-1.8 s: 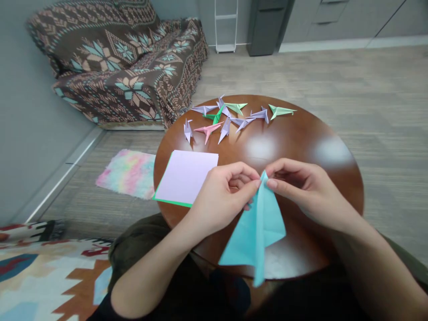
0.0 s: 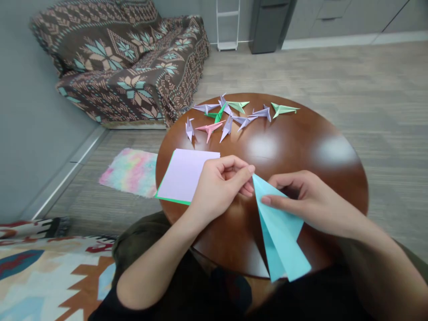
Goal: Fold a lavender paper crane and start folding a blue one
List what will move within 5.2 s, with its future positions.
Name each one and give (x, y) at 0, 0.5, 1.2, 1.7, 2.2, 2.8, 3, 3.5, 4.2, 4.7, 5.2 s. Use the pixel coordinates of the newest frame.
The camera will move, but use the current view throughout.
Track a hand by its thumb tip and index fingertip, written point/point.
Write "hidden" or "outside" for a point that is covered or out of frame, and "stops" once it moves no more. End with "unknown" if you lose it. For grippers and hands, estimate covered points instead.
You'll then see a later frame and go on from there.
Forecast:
light blue origami paper: (278, 227) (274, 220) (275, 218) (277, 219) (271, 224) (271, 226) (266, 228) (260, 200) (252, 205) (266, 129) (234, 148)
left hand: (267, 166)/(253, 178) (276, 181)/(260, 184) (277, 188)/(260, 191) (278, 193)/(262, 194) (273, 177)/(259, 180) (266, 171)/(255, 179) (250, 156)/(245, 167) (266, 191)/(261, 194) (257, 192)/(262, 194) (291, 190)/(280, 186) (265, 163)/(250, 168)
right hand: (258, 204)/(270, 210) (261, 197)/(263, 205) (261, 198)/(259, 202) (262, 202)/(261, 201) (260, 210)/(263, 209) (257, 211)/(259, 213) (254, 212)/(258, 215) (262, 195)/(269, 199) (264, 197)/(273, 202) (286, 153)/(286, 160) (259, 174)/(261, 183)

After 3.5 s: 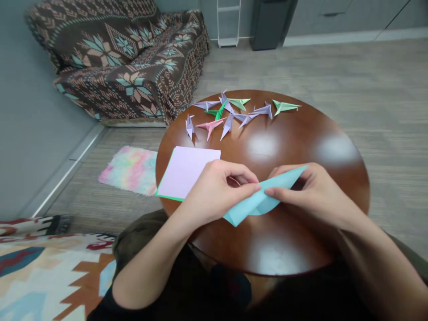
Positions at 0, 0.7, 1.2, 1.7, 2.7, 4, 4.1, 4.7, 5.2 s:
light blue origami paper: (261, 197) (253, 202) (268, 125) (235, 145) (220, 138) (233, 143) (235, 145) (242, 145) (242, 147)
left hand: (267, 189)/(262, 192) (258, 189)/(264, 191) (293, 187)/(282, 183) (267, 159)/(251, 165) (252, 156)/(243, 155) (260, 159)/(245, 155) (262, 160)/(249, 159) (262, 164)/(252, 162) (260, 165)/(252, 162)
right hand: (264, 193)/(270, 197) (266, 194)/(274, 200) (288, 150)/(288, 156) (261, 171)/(263, 180) (255, 179)/(256, 187) (259, 172)/(263, 179) (262, 170)/(265, 178) stops

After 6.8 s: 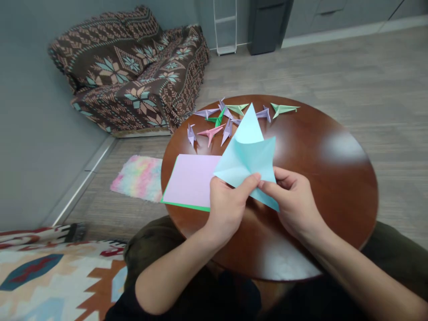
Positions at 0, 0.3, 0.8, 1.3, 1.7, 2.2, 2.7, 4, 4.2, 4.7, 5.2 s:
light blue origami paper: (249, 159) (236, 154) (213, 145) (232, 153) (235, 154) (241, 153) (239, 153) (264, 150) (264, 149) (253, 154) (247, 160)
left hand: (262, 173)/(256, 171) (253, 166)/(242, 161) (229, 153)/(214, 142) (245, 161)/(232, 152) (248, 164)/(236, 157) (253, 170)/(247, 170) (249, 170)/(243, 169) (258, 178)/(261, 161) (259, 179)/(262, 162) (253, 165)/(247, 171) (243, 159)/(238, 164)
right hand: (253, 184)/(256, 187) (253, 184)/(257, 190) (253, 191)/(255, 193) (261, 178)/(256, 184) (253, 181)/(257, 190) (253, 180)/(258, 190) (253, 181)/(259, 191) (265, 170)/(264, 176) (265, 170)/(264, 177) (259, 177)/(258, 187) (260, 176)/(259, 186)

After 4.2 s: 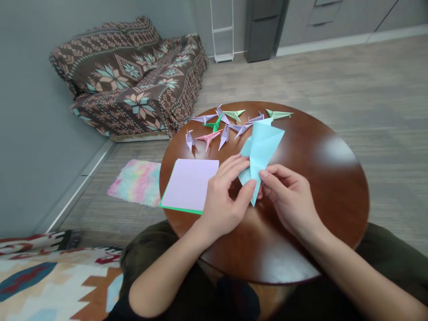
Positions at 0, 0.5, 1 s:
light blue origami paper: (258, 153) (247, 157) (242, 164)
left hand: (253, 181)/(256, 166) (247, 168)/(243, 174) (238, 162)/(234, 167)
right hand: (260, 173)/(259, 180) (254, 180)/(253, 189) (255, 178)/(254, 188)

